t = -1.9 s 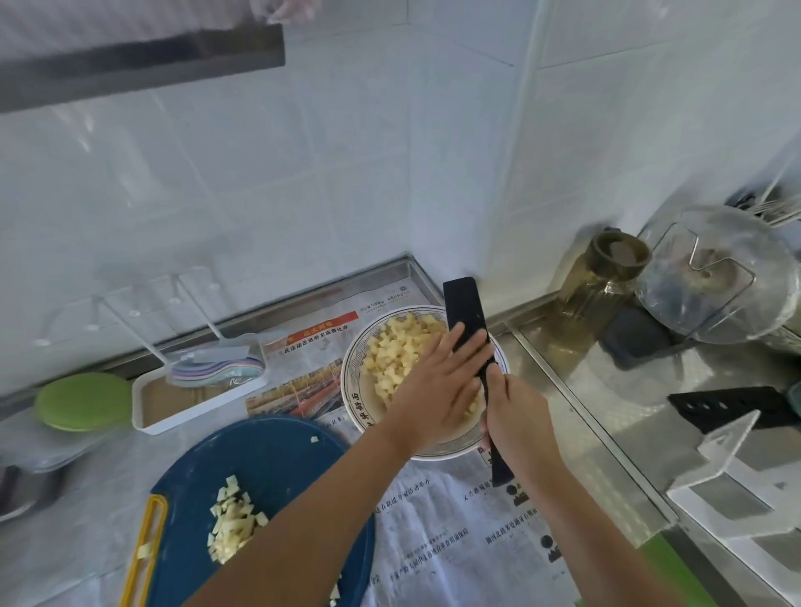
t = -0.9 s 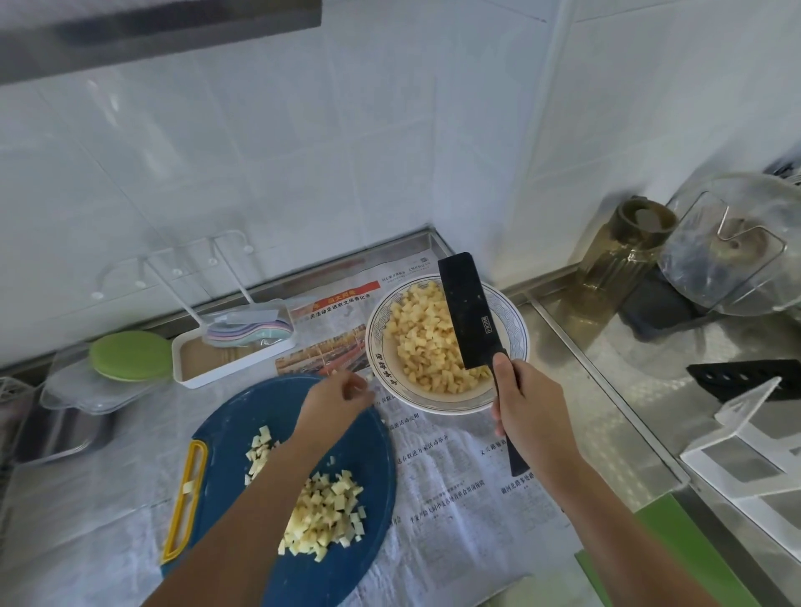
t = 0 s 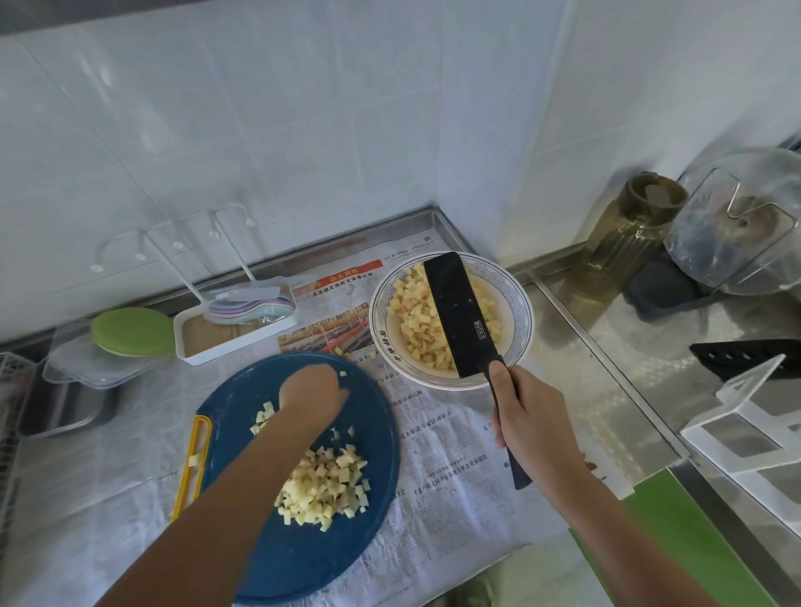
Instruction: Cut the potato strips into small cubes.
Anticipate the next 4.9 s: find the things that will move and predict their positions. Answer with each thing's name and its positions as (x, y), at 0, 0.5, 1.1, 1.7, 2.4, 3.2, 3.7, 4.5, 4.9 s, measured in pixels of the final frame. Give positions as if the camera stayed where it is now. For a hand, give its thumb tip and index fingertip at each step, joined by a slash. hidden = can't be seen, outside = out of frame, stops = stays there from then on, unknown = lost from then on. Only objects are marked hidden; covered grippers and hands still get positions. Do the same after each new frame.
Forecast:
black cleaver knife: (467, 333) (457, 321) (434, 325) (434, 317) (404, 363) (395, 431) (340, 439) (308, 443) (398, 355)
large bunch of potato cubes: (320, 481) (320, 481) (320, 481) (320, 481) (320, 481) (320, 481) (322, 469) (278, 403) (366, 299)
left hand: (343, 387)/(326, 395) (356, 358)/(337, 354) (337, 357)/(340, 352) (388, 362)/(388, 340) (352, 358)/(346, 349) (285, 388)/(290, 380) (277, 429)/(263, 407) (285, 391)/(282, 383) (377, 287)/(375, 280)
right hand: (495, 362)/(491, 401) (482, 349)/(479, 388) (457, 352)/(456, 388) (457, 344)/(453, 379) (428, 396)/(440, 431) (419, 455)/(422, 489) (362, 470)/(374, 499) (311, 457)/(329, 483) (401, 366)/(411, 409)

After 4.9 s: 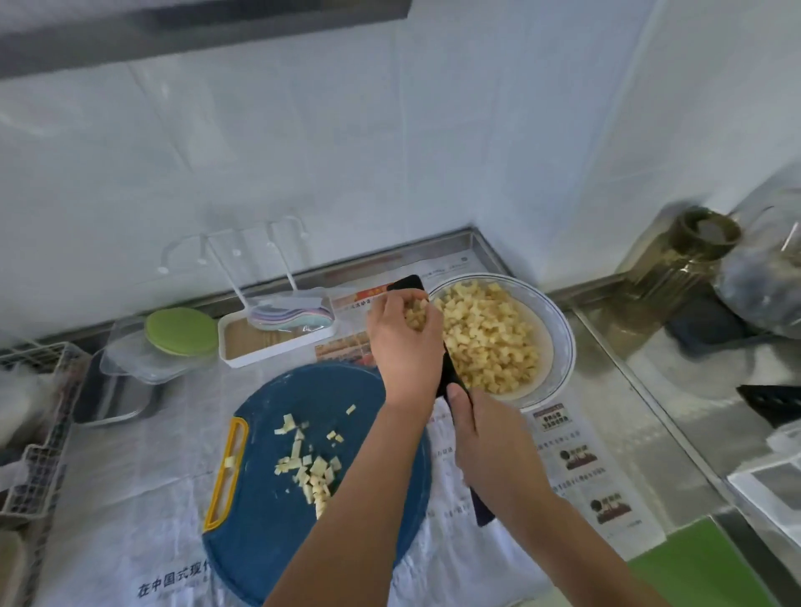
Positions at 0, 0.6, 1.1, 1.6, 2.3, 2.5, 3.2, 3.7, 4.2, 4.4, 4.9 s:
black cleaver knife: (448, 373) (549, 321) (545, 313) (552, 321) (425, 456) (395, 528) (350, 475) (401, 440) (371, 466) (337, 476) (327, 486)
large bunch of potato cubes: (417, 315) (519, 342) hidden hidden hidden hidden hidden hidden hidden hidden hidden
bunch of potato cubes: (313, 473) (313, 473) (313, 473) (313, 473) (313, 473) (313, 473) (315, 451) (333, 458) (336, 460) (317, 441) (302, 440)
left hand: (428, 305)/(427, 298) (500, 280)/(492, 264) (500, 290)/(488, 261) (491, 296)/(492, 289) (338, 374)/(351, 388) (283, 417)/(296, 409) (249, 432)/(266, 416) (277, 427)/(279, 405) (296, 425)/(293, 405) (306, 431)/(303, 413) (308, 426)/(303, 420)
right hand: (451, 384)/(459, 428) (569, 339)/(564, 382) (564, 333)/(557, 373) (572, 344)/(566, 385) (466, 494)/(482, 525) (445, 535)/(469, 549) (387, 462)/(416, 461) (428, 471)/(434, 508) (384, 498)/(401, 525) (347, 506)/(368, 527) (336, 508)/(354, 538)

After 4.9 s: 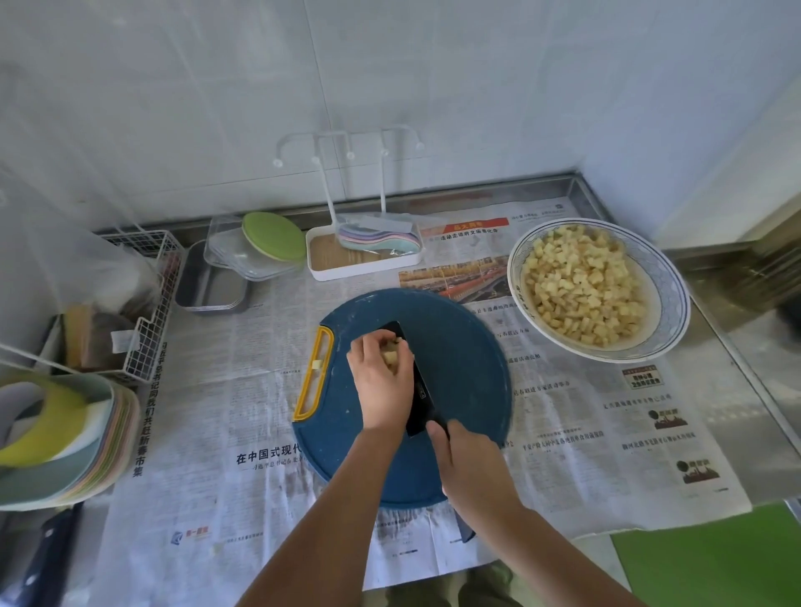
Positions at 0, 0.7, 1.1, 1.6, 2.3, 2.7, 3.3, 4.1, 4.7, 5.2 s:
black cleaver knife: (419, 400) (615, 301) (715, 291) (713, 291) (708, 306) (680, 315) (661, 387) (624, 324) (602, 291) (599, 277)
bunch of potato cubes: (390, 357) (580, 234) (627, 285) hidden hidden hidden hidden hidden hidden hidden
left hand: (400, 343)/(395, 337) (614, 218)/(586, 215) (623, 229)/(609, 229) (648, 174)/(647, 226) (678, 266)/(678, 228) (591, 278)/(586, 281) (544, 378)/(513, 315) (448, 356)/(441, 361) (516, 319)/(502, 320) (482, 279)/(481, 275)
right hand: (429, 421)/(442, 450) (617, 311)/(616, 357) (733, 325)/(709, 367) (739, 319)/(716, 364) (734, 336)/(712, 381) (710, 359)/(703, 400) (674, 461)/(689, 487) (636, 376)/(639, 399) (613, 333)/(611, 352) (605, 319)/(601, 336)

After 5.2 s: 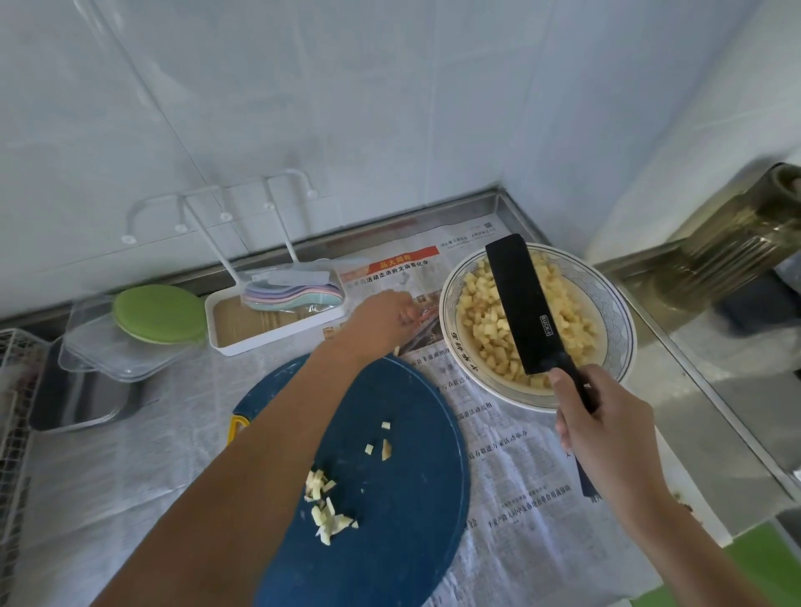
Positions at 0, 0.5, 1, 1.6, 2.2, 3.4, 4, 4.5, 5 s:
black cleaver knife: (536, 325) (529, 330) (475, 406) (447, 431) (362, 450) (392, 494) (360, 577) (359, 585) (424, 491)
small bunch of potato cubes: (325, 504) (325, 504) (325, 504) (325, 504) (306, 515) (326, 526) hidden hidden (386, 464)
left hand: (414, 327)/(413, 320) (402, 355)/(412, 342) (392, 385)/(399, 358) (346, 548)/(285, 452) (225, 486)/(226, 456) (303, 505)/(291, 454) (334, 511)/(308, 463) (321, 504)/(328, 474) (381, 449)/(384, 425)
right hand: (550, 376)/(549, 396) (548, 388)/(542, 396) (506, 484)/(519, 500) (478, 461)/(480, 498) (399, 455)/(427, 456) (430, 517)/(460, 515) outside outside (454, 529)/(464, 550)

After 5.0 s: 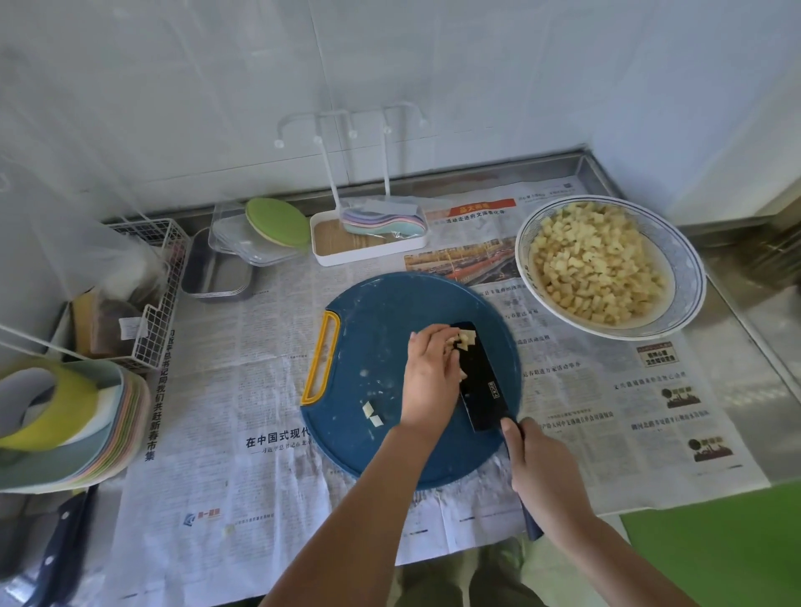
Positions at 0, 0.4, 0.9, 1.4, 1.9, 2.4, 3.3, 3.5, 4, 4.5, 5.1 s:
black cleaver knife: (482, 390) (469, 391) (440, 425) (564, 346) (691, 276) (713, 260) (749, 247) (758, 255) (792, 274) (756, 212) (676, 188)
small bunch of potato cubes: (462, 344) (437, 360) (408, 362) hidden hidden hidden hidden hidden hidden hidden hidden
left hand: (449, 351)/(453, 333) (388, 374)/(357, 354) (408, 361)/(397, 340) (544, 260)/(535, 244) (604, 202)/(599, 182) (575, 167)/(598, 198) (635, 279)/(758, 223) (590, 268)/(641, 210) (623, 272)/(717, 229) (558, 193)/(589, 200) (585, 222)/(602, 229)
right hand: (505, 422)/(511, 442) (497, 409)/(508, 429) (462, 460)/(470, 458) (581, 373)/(599, 402) (729, 307)/(729, 347) (722, 325)/(736, 332) outside/(800, 254) outside outside (697, 280)/(731, 294) (649, 232)/(670, 262)

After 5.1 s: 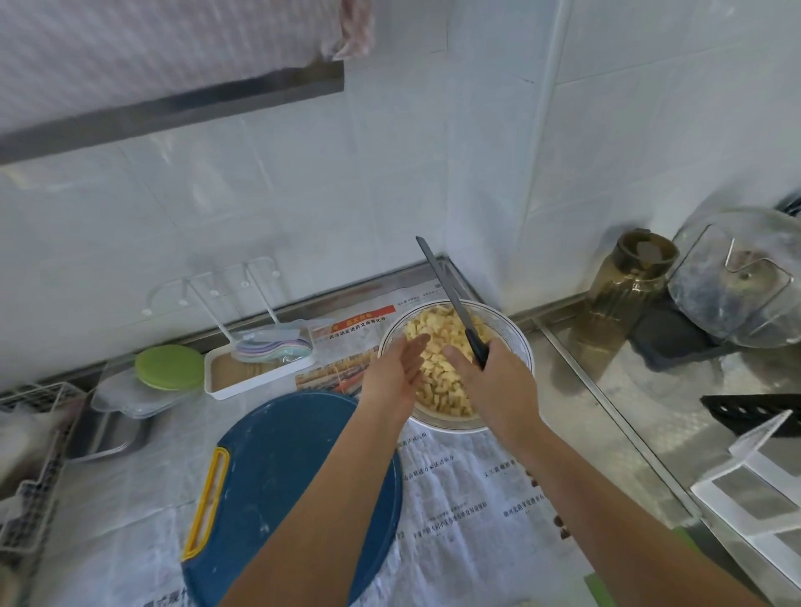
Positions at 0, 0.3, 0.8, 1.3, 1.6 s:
black cleaver knife: (458, 307) (468, 311) (433, 360) (340, 461) (319, 455)
left hand: (407, 338)/(428, 338) (414, 361)/(428, 328) (362, 355)/(338, 333) (227, 529)/(227, 485) (239, 534)/(231, 490)
right hand: (445, 344)/(473, 363) (457, 355)/(486, 372) (458, 392)/(479, 418) (359, 481)/(378, 471) (340, 473)/(359, 454)

